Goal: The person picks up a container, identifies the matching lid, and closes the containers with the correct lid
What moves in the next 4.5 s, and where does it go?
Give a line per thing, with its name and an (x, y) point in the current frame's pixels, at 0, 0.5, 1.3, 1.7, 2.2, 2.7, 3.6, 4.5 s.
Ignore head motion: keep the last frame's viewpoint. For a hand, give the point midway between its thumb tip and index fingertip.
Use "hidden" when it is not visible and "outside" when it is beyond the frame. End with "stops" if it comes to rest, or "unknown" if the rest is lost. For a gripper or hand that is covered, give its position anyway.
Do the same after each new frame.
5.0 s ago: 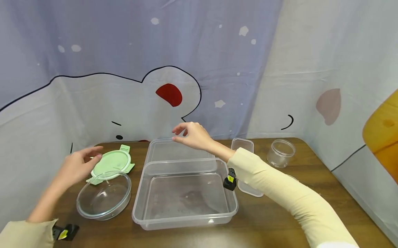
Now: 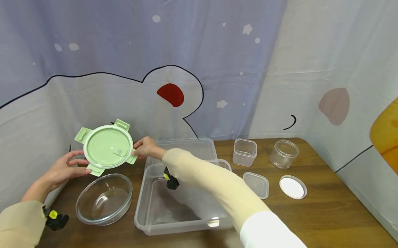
green round lid with locking flaps: (108, 147) (103, 151) (101, 176) (104, 189) (102, 193) (104, 193) (103, 194) (112, 187)
left hand: (90, 162) (88, 167) (87, 176) (87, 181) stops
right hand: (134, 152) (132, 155) (132, 162) (132, 169) (129, 173) (130, 174) (125, 168) (131, 168)

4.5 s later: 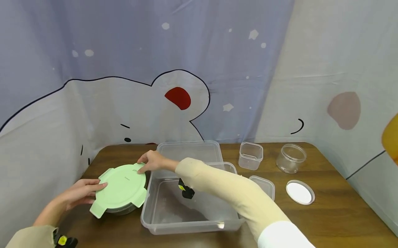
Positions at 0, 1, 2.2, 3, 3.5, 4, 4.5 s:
left hand: (104, 181) (105, 175) (102, 174) (102, 178) (102, 181) (101, 181) (128, 175)

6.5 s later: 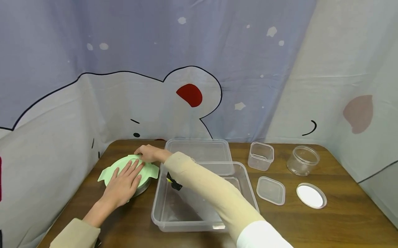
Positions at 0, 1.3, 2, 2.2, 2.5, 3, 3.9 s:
right hand: (138, 155) (139, 156) (139, 154) (139, 154) (139, 154) (141, 155) (150, 155)

